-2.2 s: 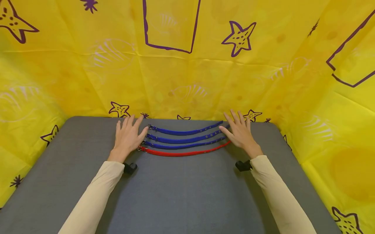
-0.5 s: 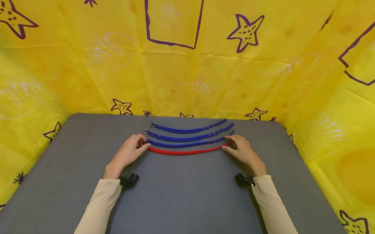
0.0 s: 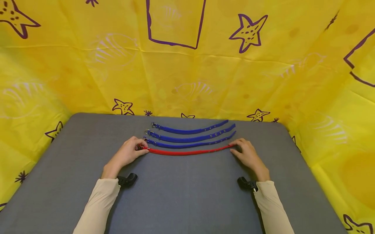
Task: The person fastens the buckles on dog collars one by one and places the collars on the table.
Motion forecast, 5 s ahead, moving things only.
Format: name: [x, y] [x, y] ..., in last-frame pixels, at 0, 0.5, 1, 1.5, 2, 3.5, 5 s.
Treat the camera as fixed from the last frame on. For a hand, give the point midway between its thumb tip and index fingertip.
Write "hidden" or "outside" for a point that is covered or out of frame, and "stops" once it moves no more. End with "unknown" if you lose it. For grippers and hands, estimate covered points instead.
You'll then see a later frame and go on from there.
red dog collar: [187, 153] [187, 154] [188, 155] [189, 157] [189, 158] [191, 159] [191, 166]
left hand: [144, 151] [145, 151] [144, 151] [144, 152] [145, 149] [149, 139] [173, 161]
right hand: [229, 148] [231, 150] [231, 151] [230, 155] [230, 155] [226, 146] [214, 152]

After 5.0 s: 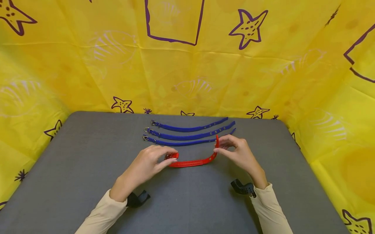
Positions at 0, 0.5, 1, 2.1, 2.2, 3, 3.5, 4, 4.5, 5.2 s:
red dog collar: [191, 164] [191, 164] [192, 171] [189, 179] stops
left hand: [173, 159] [176, 164] [177, 163] [179, 164] [179, 164] [181, 166] stops
right hand: [214, 149] [210, 152] [204, 158] [192, 167] stops

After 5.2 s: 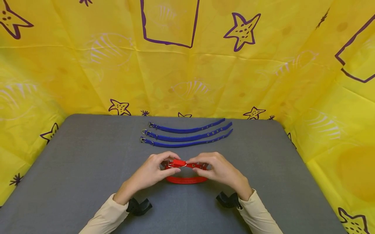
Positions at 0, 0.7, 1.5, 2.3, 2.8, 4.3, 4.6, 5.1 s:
left hand: [178, 168] [175, 163] [179, 167] [179, 167] [174, 162] [174, 168] [172, 170] [173, 174]

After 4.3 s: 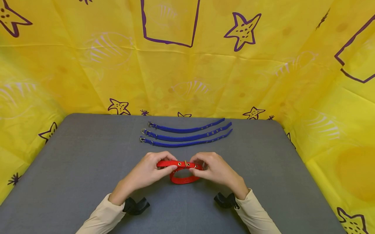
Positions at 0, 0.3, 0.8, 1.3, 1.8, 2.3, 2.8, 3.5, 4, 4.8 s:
red dog collar: [185, 181] [184, 181] [183, 181] [184, 181] [186, 180] [186, 180] [187, 180] [186, 182] [185, 182] [174, 189]
left hand: [173, 168] [172, 170] [173, 174] [175, 172] [173, 166] [174, 167] [178, 168] [179, 167] [181, 171] [180, 167]

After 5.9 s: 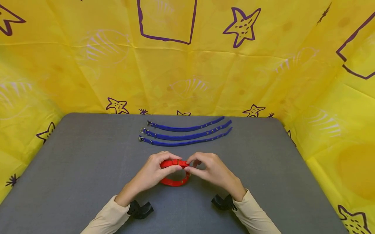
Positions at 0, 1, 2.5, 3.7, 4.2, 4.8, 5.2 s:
red dog collar: [172, 183] [166, 181] [122, 168] stops
blue dog collar: [184, 143] [184, 143] [184, 143] [186, 148] [186, 150] [184, 151] [185, 157]
left hand: [179, 166] [167, 156] [118, 139] [141, 142] [142, 141] [136, 140] [135, 143]
right hand: [184, 170] [184, 163] [217, 139] [225, 142] [227, 144] [227, 149] [227, 154]

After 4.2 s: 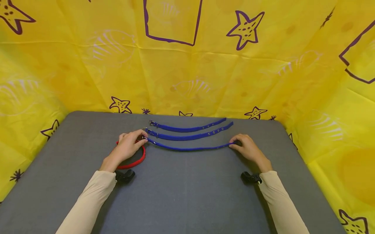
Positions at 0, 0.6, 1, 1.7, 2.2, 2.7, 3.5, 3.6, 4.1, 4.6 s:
blue dog collar: [188, 150] [186, 151] [186, 157] [187, 157] [187, 159] [189, 169] [189, 179] stops
left hand: [144, 140] [138, 139] [138, 142] [146, 143] [150, 144] [158, 150] [169, 159] [170, 159] [176, 165] [179, 167]
right hand: [229, 145] [228, 150] [228, 155] [227, 150] [224, 149] [216, 154] [199, 167] [198, 168] [192, 171] [192, 171]

